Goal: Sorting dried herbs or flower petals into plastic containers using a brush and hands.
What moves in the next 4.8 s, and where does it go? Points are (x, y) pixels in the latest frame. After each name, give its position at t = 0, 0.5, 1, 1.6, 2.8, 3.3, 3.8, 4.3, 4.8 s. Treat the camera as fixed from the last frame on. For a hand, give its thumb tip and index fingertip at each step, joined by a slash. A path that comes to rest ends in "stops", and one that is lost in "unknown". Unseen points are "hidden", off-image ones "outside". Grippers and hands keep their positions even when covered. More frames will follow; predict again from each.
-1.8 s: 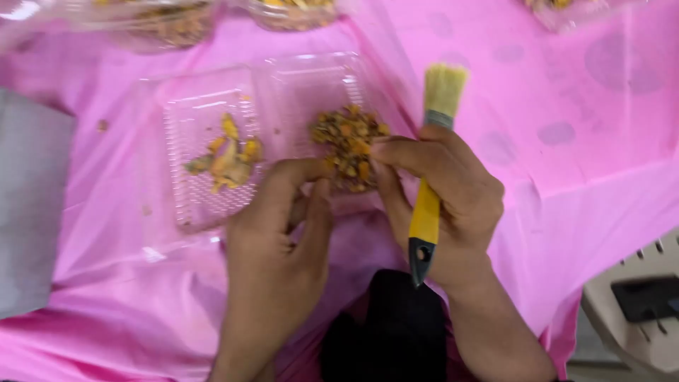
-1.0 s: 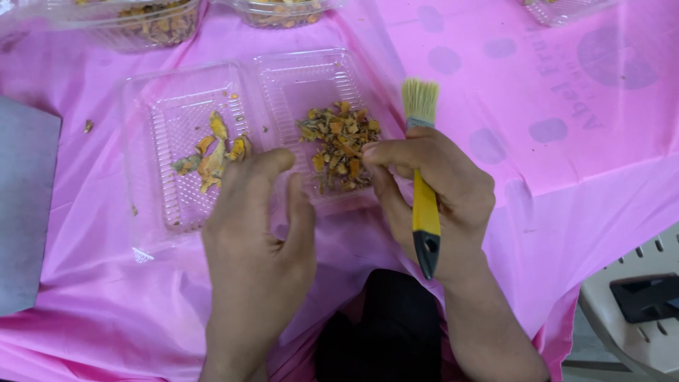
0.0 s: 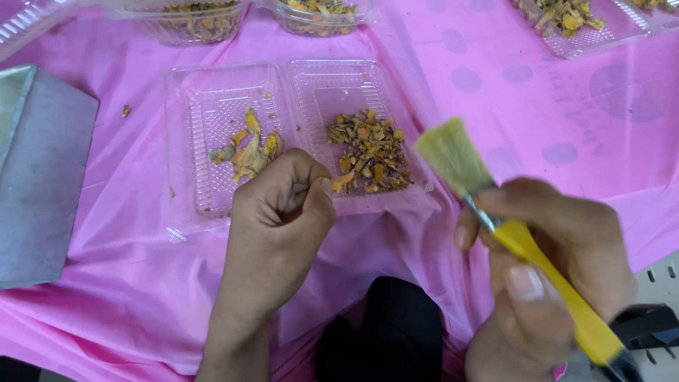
yellow-handled paintbrush: (515, 238) (460, 264) (489, 283) (423, 227) (453, 228) (415, 111) (387, 113) (416, 167) (428, 239)
pale narrow dried root slice: (341, 183) (345, 187) (350, 192) (369, 206) (350, 171) (314, 173) (278, 175) (244, 177) (244, 177)
small orange dried root chip: hidden hidden hidden hidden hidden hidden (347, 133) (349, 180) hidden
left hand: (325, 185)/(323, 211) (331, 194)/(336, 215) (338, 197)/(331, 223) (361, 207)/(349, 235) (343, 183)/(350, 183) (269, 166)/(260, 174) (295, 175)/(293, 186) (334, 192)/(342, 194) (323, 182)/(324, 185)
right hand: (519, 266)/(500, 197) (472, 271)/(433, 242) (502, 305)/(453, 256) (380, 201)/(386, 185) (436, 228)/(436, 198) (390, 120)/(363, 119) (345, 127)/(347, 132) (347, 179)/(350, 165) (422, 250)/(422, 194)

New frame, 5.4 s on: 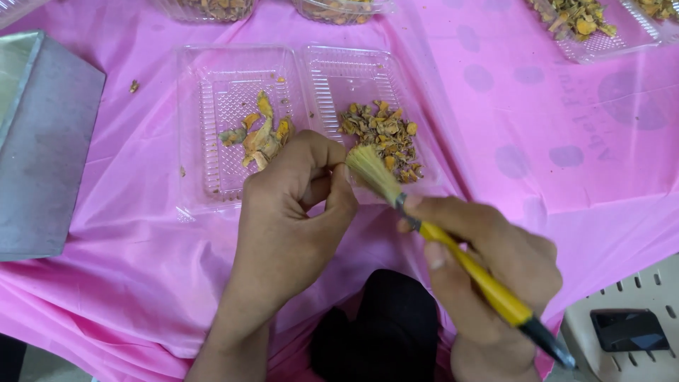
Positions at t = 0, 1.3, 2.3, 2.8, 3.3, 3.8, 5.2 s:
yellow-handled paintbrush: (440, 240) (448, 197) (511, 179) (459, 108) (435, 118) (436, 119) (442, 156)
small orange dried root chip: hidden (396, 192) (293, 140) (264, 153) (236, 167) stops
broad tan dried root slice: hidden hidden hidden hidden hidden (374, 119) (371, 151)
left hand: (343, 177)/(342, 189) (387, 202)/(394, 208) (290, 177)/(285, 167) (301, 160)/(295, 161) (325, 201)/(314, 185) (324, 208)/(301, 193) (354, 174)/(359, 181)
right hand: (431, 238)/(418, 204) (402, 194)/(414, 178) (500, 157)/(480, 148) (427, 129)/(405, 110) (393, 137)/(390, 133) (391, 125)/(396, 130) (383, 155)/(390, 146)

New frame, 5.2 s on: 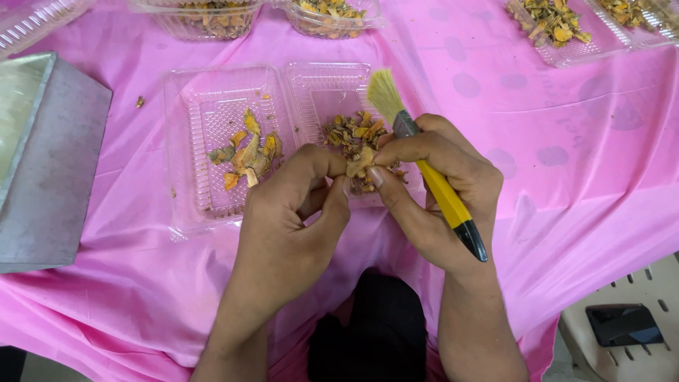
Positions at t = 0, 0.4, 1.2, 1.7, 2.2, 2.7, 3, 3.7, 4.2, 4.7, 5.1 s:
yellow-handled paintbrush: (426, 166) (430, 234) (417, 223) (416, 233) (447, 199) (434, 199) (438, 192) (491, 226) (488, 229) (412, 131) (375, 118)
broad tan dried root slice: (360, 162) (329, 163) (341, 163) (335, 163) (351, 176) (387, 195) (383, 194) (359, 173) (336, 167) (203, 190) (203, 190)
left hand: (345, 184)/(350, 192) (329, 176)/(322, 195) (334, 177)/(333, 192) (329, 174)/(325, 184) (336, 181)/(331, 185) (361, 194)/(372, 186) (365, 202)/(361, 214) (335, 181)/(331, 200) (318, 177)/(319, 183) (342, 217)/(333, 189) (331, 220)/(320, 225)
right hand: (371, 166)/(377, 158) (403, 224)/(391, 202) (403, 215)/(395, 187) (391, 225)/(380, 200) (414, 189)/(403, 172) (403, 198)/(396, 181) (410, 179)/(398, 164) (471, 215)/(481, 186) (451, 197)/(441, 195) (403, 158)/(361, 135) (346, 135)/(346, 143)

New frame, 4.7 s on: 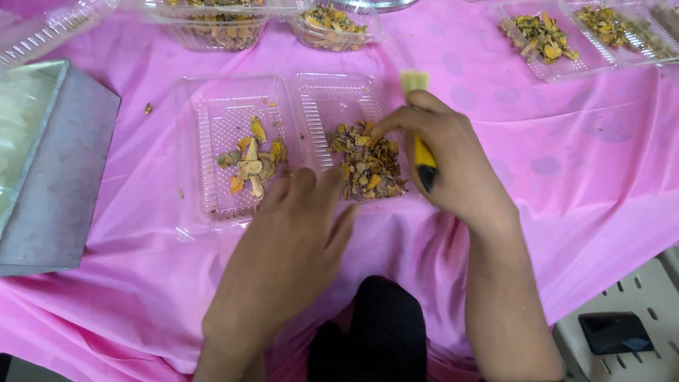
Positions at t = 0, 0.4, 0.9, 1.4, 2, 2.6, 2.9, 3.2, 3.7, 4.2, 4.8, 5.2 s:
yellow-handled paintbrush: (420, 133) (385, 121) (384, 128) (392, 131) (379, 128) (398, 137) (398, 142) (397, 152) (467, 191) (415, 262) (449, 255) (413, 194)
oval yellow-brown dried root slice: hidden hidden hidden hidden hidden (342, 135) (344, 148) (346, 166) (336, 178) (316, 175) (329, 181) (363, 201)
left hand: (356, 212)/(346, 186) (344, 215)/(333, 221) (340, 222)/(328, 215) (340, 195)/(324, 178) (315, 185)/(304, 200) (318, 175)/(327, 161) (325, 169)/(331, 152) (336, 175)/(347, 168) (326, 181)/(319, 201) (307, 180)/(303, 203) (321, 182)/(319, 204) (354, 197)/(348, 219)
right hand: (411, 158)/(373, 137) (358, 137)/(357, 145) (350, 149)/(356, 149) (356, 143)/(363, 148) (360, 150)/(349, 144) (348, 136)/(346, 132) (347, 155)/(346, 141) (350, 166)/(349, 153) (453, 192)/(445, 148) (400, 265)/(390, 239) (441, 260)/(422, 248) (382, 213)/(383, 198)

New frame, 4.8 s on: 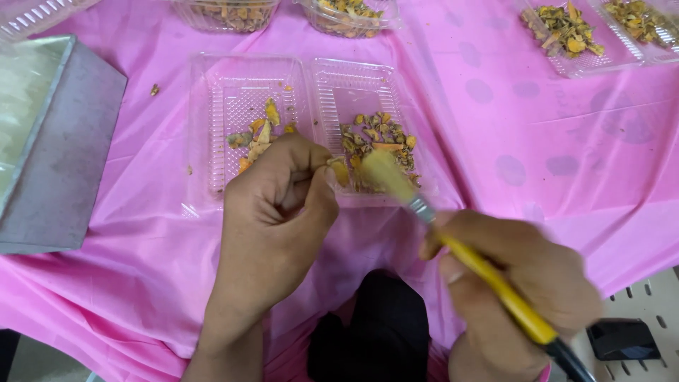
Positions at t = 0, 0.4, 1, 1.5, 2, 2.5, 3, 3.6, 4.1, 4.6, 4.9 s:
yellow-handled paintbrush: (462, 253) (426, 187) (468, 183) (480, 204) (431, 269) (457, 133) (416, 132) (444, 161) (422, 167) (477, 197) (461, 199)
oval yellow-brown dried root slice: (338, 171) (372, 193) (421, 190) (382, 186) (343, 157) (308, 154) (274, 151) stops
long orange dried root strip: (388, 146) (388, 146) (388, 146) (388, 146) (388, 146) (388, 146) (377, 149) (371, 166) (355, 165) (342, 163) (342, 162)
left hand: (330, 171)/(327, 193) (364, 188)/(357, 211) (380, 195)/(384, 203) (369, 198)/(360, 213) (340, 172)/(342, 187) (270, 159)/(279, 141) (358, 213)/(353, 224) (356, 184)/(361, 181) (340, 176)/(339, 187) (328, 179)/(323, 195) (326, 177)/(327, 187)
right hand: (453, 257)/(433, 244) (393, 206)/(395, 190) (427, 194)/(435, 173) (457, 200)/(438, 179) (412, 256)/(387, 234) (440, 140)/(413, 129) (399, 155)/(388, 150) (395, 168)/(389, 157) (373, 171)/(368, 158) (452, 190)/(452, 159) (440, 192)/(429, 166)

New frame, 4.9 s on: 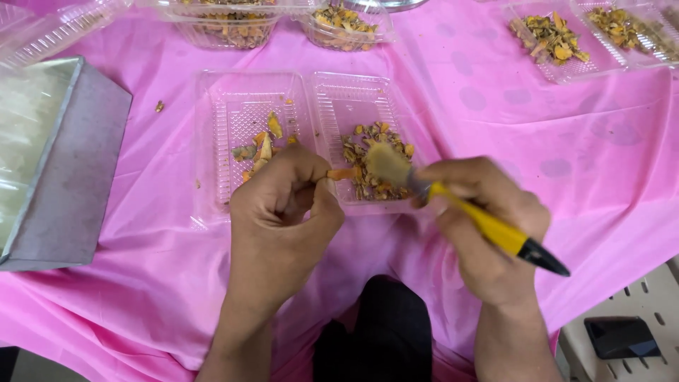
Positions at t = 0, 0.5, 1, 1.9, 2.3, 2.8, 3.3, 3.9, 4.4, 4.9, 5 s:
yellow-handled paintbrush: (456, 204) (442, 183) (430, 206) (462, 262) (436, 277) (454, 154) (431, 143) (442, 137) (452, 194) (451, 205) (456, 204)
long orange dried root strip: (342, 173) (343, 176) (366, 199) (352, 194) (333, 183) (309, 181) (289, 179) stops
thin yellow dried root sliver: hidden hidden hidden hidden hidden hidden hidden (383, 158) (379, 206) (380, 200) (385, 214)
left hand: (326, 187)/(328, 197) (325, 190)/(320, 204) (360, 204)/(366, 205) (342, 204)/(337, 217) (329, 186)/(327, 201) (343, 208)/(333, 150) (340, 232)/(345, 225) (366, 221)/(356, 219) (365, 213)/(371, 220) (371, 216)/(384, 218) (372, 221)/(380, 225)
right hand: (436, 198)/(425, 173) (402, 184)/(382, 168) (375, 208)/(382, 196) (471, 294)/(445, 235) (421, 276)/(390, 247) (427, 174)/(395, 176) (383, 189)/(379, 173) (389, 154)/(386, 148) (382, 202)/(381, 186) (384, 209)/(385, 196) (387, 210)/(389, 196)

